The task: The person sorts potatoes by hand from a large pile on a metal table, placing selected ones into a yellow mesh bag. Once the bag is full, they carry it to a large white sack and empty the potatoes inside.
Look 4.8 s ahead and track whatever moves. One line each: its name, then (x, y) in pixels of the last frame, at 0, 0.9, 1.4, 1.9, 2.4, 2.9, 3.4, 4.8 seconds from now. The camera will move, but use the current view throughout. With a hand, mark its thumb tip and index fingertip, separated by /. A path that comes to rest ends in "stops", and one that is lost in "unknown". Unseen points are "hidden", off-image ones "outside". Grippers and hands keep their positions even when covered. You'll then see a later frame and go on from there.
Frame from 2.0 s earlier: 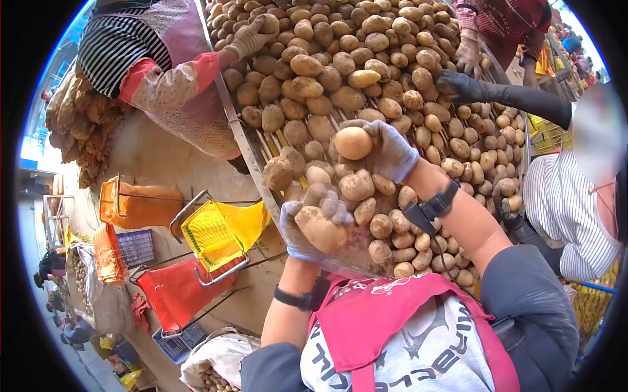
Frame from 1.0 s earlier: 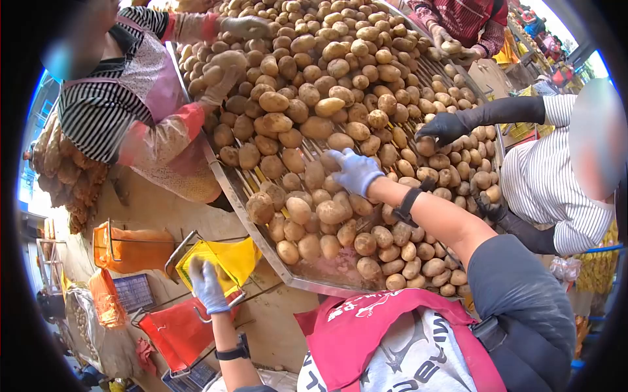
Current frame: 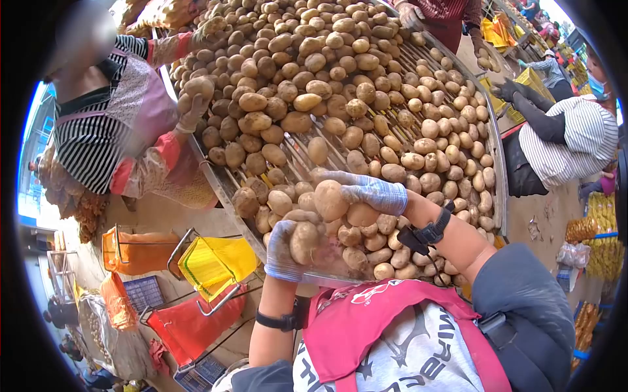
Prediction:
smooth oval potato: (330, 200) (293, 239) (201, 283) hidden hidden hidden hidden hidden
brown oval potato: (304, 241) (313, 273) (224, 300) hidden hidden hidden hidden hidden
brown potato: (362, 213) (316, 231) (218, 271) hidden hidden hidden hidden hidden
tan potato: hidden hidden hidden hidden (282, 231) (250, 301) hidden hidden
round pale potato: hidden hidden hidden hidden (313, 154) (227, 283) hidden hidden
dusty brown potato: hidden hidden hidden hidden (337, 171) (259, 266) hidden hidden
left hand: (284, 215)/(307, 207) (266, 248)/(313, 227) (193, 287)/(213, 269) (289, 214)/(277, 196) (267, 206)/(283, 198) (218, 285)/(245, 276) (227, 270)/(226, 264) (394, 219)/(383, 194)
right hand: (339, 197)/(319, 183) (318, 219)/(309, 207) (309, 243)/(302, 226) (312, 198)/(310, 193) (317, 159)/(308, 154) (246, 264)/(238, 264) (351, 251)/(341, 225) (397, 209)/(396, 197)

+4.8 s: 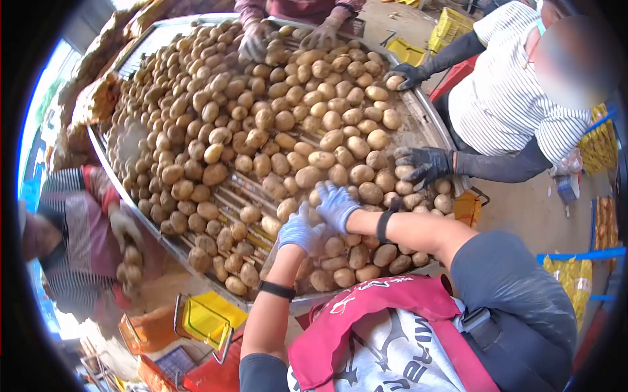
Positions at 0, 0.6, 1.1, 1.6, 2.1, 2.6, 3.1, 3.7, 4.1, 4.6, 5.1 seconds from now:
long pale potato: hidden hidden hidden (336, 267) (318, 264) (279, 289) (227, 358) hidden hidden hidden hidden
tan oval potato: hidden hidden hidden (345, 236) (313, 226) (274, 251) (209, 342) hidden hidden hidden hidden
pair of large potatoes: hidden hidden hidden hidden hidden (317, 247) (229, 320) hidden hidden hidden hidden
left hand: (321, 228)/(303, 209) (418, 250)/(422, 225) (445, 281)/(448, 261) (323, 231)/(343, 219) (293, 231)/(307, 223) (252, 251)/(264, 234) (200, 349)/(203, 336) (266, 284)/(255, 272) (321, 277)/(312, 259) (343, 284)/(341, 267) (317, 240)/(329, 239)
right hand: (327, 215)/(323, 204) (347, 218)/(337, 207) (379, 248)/(371, 232) (348, 255)/(342, 226) (321, 239)/(313, 212) (311, 237)/(298, 218) (212, 313)/(209, 307) (330, 288)/(313, 274) (379, 233)/(371, 212) (401, 237)/(396, 226) (374, 198)/(363, 183)

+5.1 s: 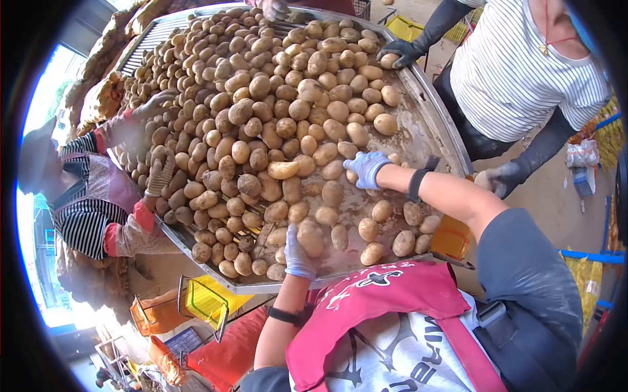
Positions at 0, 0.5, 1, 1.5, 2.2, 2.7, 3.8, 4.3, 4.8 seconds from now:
large tan potato: (310, 238) (303, 224) (285, 243) (267, 262) (225, 294) hidden hidden hidden hidden
pair of muddy potatoes: hidden (337, 232) (301, 273) (291, 265) (235, 320) (180, 318) hidden hidden hidden
large rough potatoes: hidden hidden hidden hidden hidden hidden (242, 248) (262, 250) (275, 258)
left hand: (294, 225)/(308, 223) (301, 225)/(307, 217) (278, 247)/(274, 241) (260, 273)/(274, 271) (200, 295)/(228, 276) (203, 333)/(208, 333) (217, 234)/(241, 227) (255, 251)/(246, 237) (252, 249)/(260, 242)
right hand: (359, 182)/(349, 165) (335, 212)/(321, 232) (279, 248)/(274, 249) (283, 245)/(276, 261) (239, 329)/(229, 312) (180, 324)/(183, 312) (248, 264)/(225, 235) (254, 244)/(255, 244) (278, 256)/(257, 246)

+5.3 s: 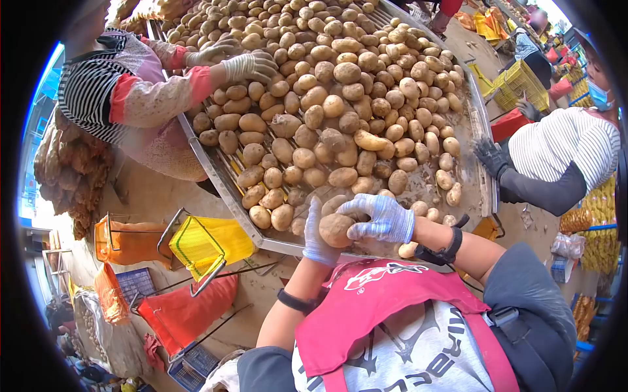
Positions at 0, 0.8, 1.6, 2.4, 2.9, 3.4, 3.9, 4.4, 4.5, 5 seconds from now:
large rough potatoes: (337, 228) (262, 268) hidden hidden hidden hidden hidden hidden hidden hidden
large pale potato: hidden hidden hidden hidden (313, 151) (293, 161) (296, 194) (291, 219) (299, 218) (369, 236)
round yellow potato: hidden hidden hidden hidden hidden hidden (379, 150) (355, 231) (380, 227) (428, 183)
left hand: (308, 198)/(346, 195) (238, 248)/(257, 241) (224, 253)/(226, 230) (178, 376)/(179, 372) (321, 153)/(320, 154) (300, 162)/(292, 150) (287, 181)/(288, 179) (296, 223)/(278, 205) (310, 220)/(297, 210) (366, 210)/(380, 213)
right hand: (351, 235)/(341, 211) (289, 230)/(278, 207) (250, 246)/(244, 193) (344, 194)/(341, 167) (342, 160)/(342, 140) (329, 121)/(329, 101) (369, 163)/(373, 150) (359, 240)/(365, 229) (382, 234)/(386, 224) (435, 192)/(418, 178)

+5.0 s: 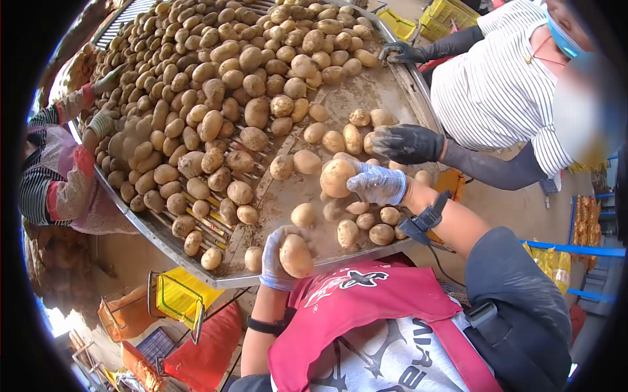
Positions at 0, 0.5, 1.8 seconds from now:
large pale potato: (295, 256) (271, 279) hidden
round yellow potato: (338, 177) (262, 245) hidden
left hand: (281, 231)/(301, 225) (240, 247)/(273, 242) (167, 328)/(176, 318)
right hand: (348, 187)/(326, 174) (286, 175)/(269, 161) (270, 267)/(259, 259)

